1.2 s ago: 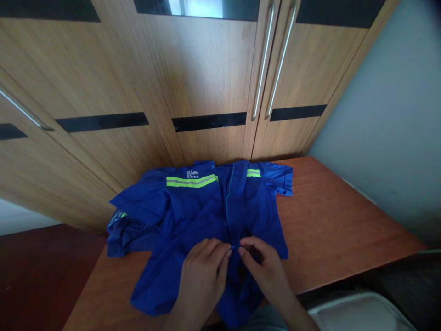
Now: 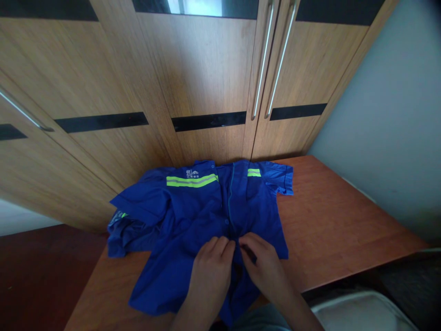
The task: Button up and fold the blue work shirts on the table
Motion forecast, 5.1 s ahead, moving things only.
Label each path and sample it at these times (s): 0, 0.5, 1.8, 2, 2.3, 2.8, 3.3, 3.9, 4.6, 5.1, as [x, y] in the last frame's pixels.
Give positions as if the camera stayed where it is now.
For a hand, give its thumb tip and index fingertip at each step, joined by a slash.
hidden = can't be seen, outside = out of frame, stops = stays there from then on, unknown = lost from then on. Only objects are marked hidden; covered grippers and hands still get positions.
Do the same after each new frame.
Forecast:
blue work shirt with reflective stripes: [217, 223] [218, 223] [218, 222] [217, 223] [217, 223] [220, 214] [230, 225] [226, 227] stops
left hand: [226, 254]/[234, 251] [230, 248]/[237, 250] [226, 251]/[229, 254] [226, 260]/[231, 254] [223, 260]/[231, 259] [223, 232]/[227, 230] [221, 224]/[223, 223] [220, 216]/[222, 215] [221, 218]/[225, 216] [222, 216]/[228, 216]
right hand: [244, 250]/[235, 250] [242, 252]/[236, 257] [239, 253]/[233, 245] [241, 256]/[232, 249] [241, 254]/[236, 256] [244, 235]/[240, 230] [243, 216]/[241, 213] [235, 217]/[231, 215] [232, 220]/[228, 212] [231, 218]/[227, 218]

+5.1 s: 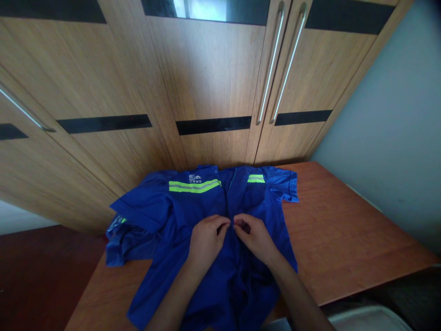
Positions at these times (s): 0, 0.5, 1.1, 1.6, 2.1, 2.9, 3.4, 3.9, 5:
blue work shirt with reflective stripes: [231, 239] [231, 243] [231, 243] [232, 243] [231, 243] [241, 241] [230, 239] stops
left hand: [226, 225]/[232, 224] [231, 225]/[227, 225] [228, 225]/[231, 231] [229, 227]/[233, 229] [232, 225]/[231, 231] [236, 239]/[243, 239] [231, 218]/[233, 211] [219, 214]/[221, 213] [227, 216]/[226, 216]
right hand: [236, 226]/[232, 227] [237, 227]/[232, 225] [235, 223]/[234, 226] [236, 219]/[236, 225] [233, 219]/[233, 225] [241, 216]/[239, 222] [244, 219]/[244, 222] [243, 215]/[244, 216] [246, 201]/[246, 203]

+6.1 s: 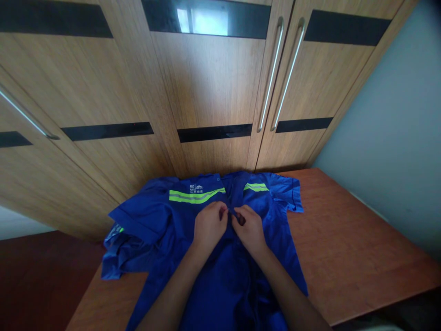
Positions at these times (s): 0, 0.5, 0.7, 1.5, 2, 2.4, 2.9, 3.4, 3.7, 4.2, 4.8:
blue work shirt with reflective stripes: [228, 248] [228, 249] [228, 249] [228, 248] [228, 249] [228, 249] [227, 246] [227, 246] [227, 246] [228, 268] [230, 268]
left hand: [224, 212]/[227, 213] [224, 213]/[227, 214] [225, 213]/[228, 214] [228, 210]/[229, 213] [229, 214]/[230, 212] [228, 216]/[230, 220] [225, 200]/[224, 199] [224, 203]/[225, 204] [215, 193]/[216, 194] [230, 244]/[230, 246] [230, 239]/[231, 238]
right hand: [235, 216]/[230, 214] [230, 222]/[229, 213] [231, 221]/[228, 211] [234, 214]/[230, 214] [232, 212]/[233, 213] [237, 207]/[236, 212] [236, 192]/[235, 190] [237, 189]/[237, 189] [245, 190]/[244, 187] [236, 240]/[234, 241] [239, 237]/[239, 239]

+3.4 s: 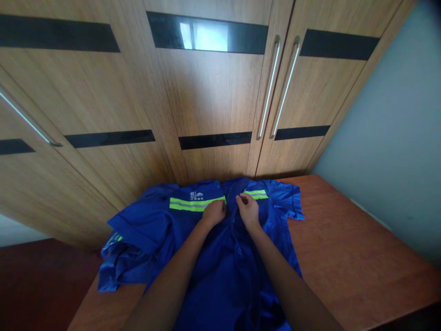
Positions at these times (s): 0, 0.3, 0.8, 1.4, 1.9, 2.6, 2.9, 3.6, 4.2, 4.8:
blue work shirt with reflective stripes: [227, 255] [228, 256] [230, 279] [231, 279] [231, 279] [235, 278] [235, 278] [234, 279] [234, 278] [241, 279]
left hand: [224, 210]/[225, 211] [216, 201]/[217, 201] [231, 254]/[232, 255] [231, 248]/[232, 248] [230, 245]/[230, 246] [230, 244]/[233, 243] [229, 243]/[233, 243] [236, 245]/[237, 246] [233, 244]/[234, 243] [237, 246]/[242, 248]
right hand: [238, 196]/[238, 196] [245, 197]/[244, 195] [237, 249]/[235, 251] [240, 247]/[240, 248] [235, 245]/[233, 247] [240, 245]/[238, 240] [239, 244]/[236, 239] [238, 248]/[236, 247] [238, 242]/[239, 247] [240, 218]/[243, 227]

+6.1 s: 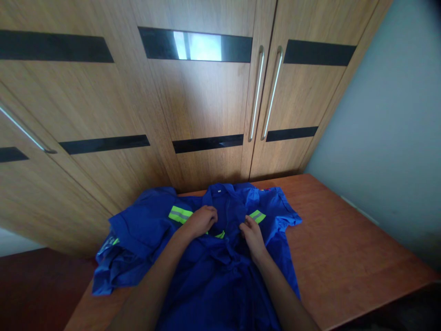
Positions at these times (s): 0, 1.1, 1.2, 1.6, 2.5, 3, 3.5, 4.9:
left hand: [213, 220]/[218, 223] [215, 206]/[215, 207] [213, 202]/[213, 202] [216, 201]/[219, 200] [218, 208]/[221, 208] [219, 210]/[223, 210] [220, 214]/[225, 212] [216, 219]/[217, 217]

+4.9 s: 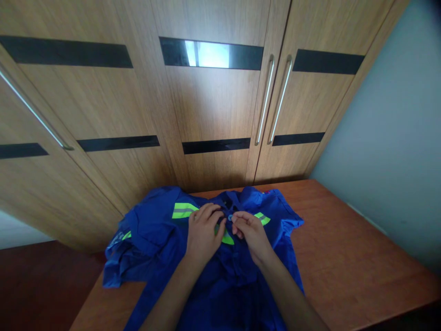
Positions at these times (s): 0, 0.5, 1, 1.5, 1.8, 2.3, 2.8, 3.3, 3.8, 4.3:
blue work shirt with reflective stripes: [227, 271] [227, 273] [226, 270] [226, 270] [227, 268] [227, 262] [226, 237] [223, 248] stops
left hand: [223, 219]/[224, 217] [203, 238]/[200, 243] [200, 211]/[201, 210] [189, 211]/[194, 208] [204, 207]/[211, 195] [204, 192]/[206, 183] [204, 154]/[205, 150] [201, 179]/[200, 173] [188, 195]/[187, 198] [180, 194]/[180, 194]
right hand: [232, 218]/[231, 222] [243, 200]/[239, 201] [247, 195]/[245, 196] [270, 215]/[267, 219] [242, 203]/[234, 200] [233, 200]/[230, 201] [249, 167]/[248, 168] [238, 184]/[234, 180] [244, 193]/[243, 191] [270, 191]/[269, 193]

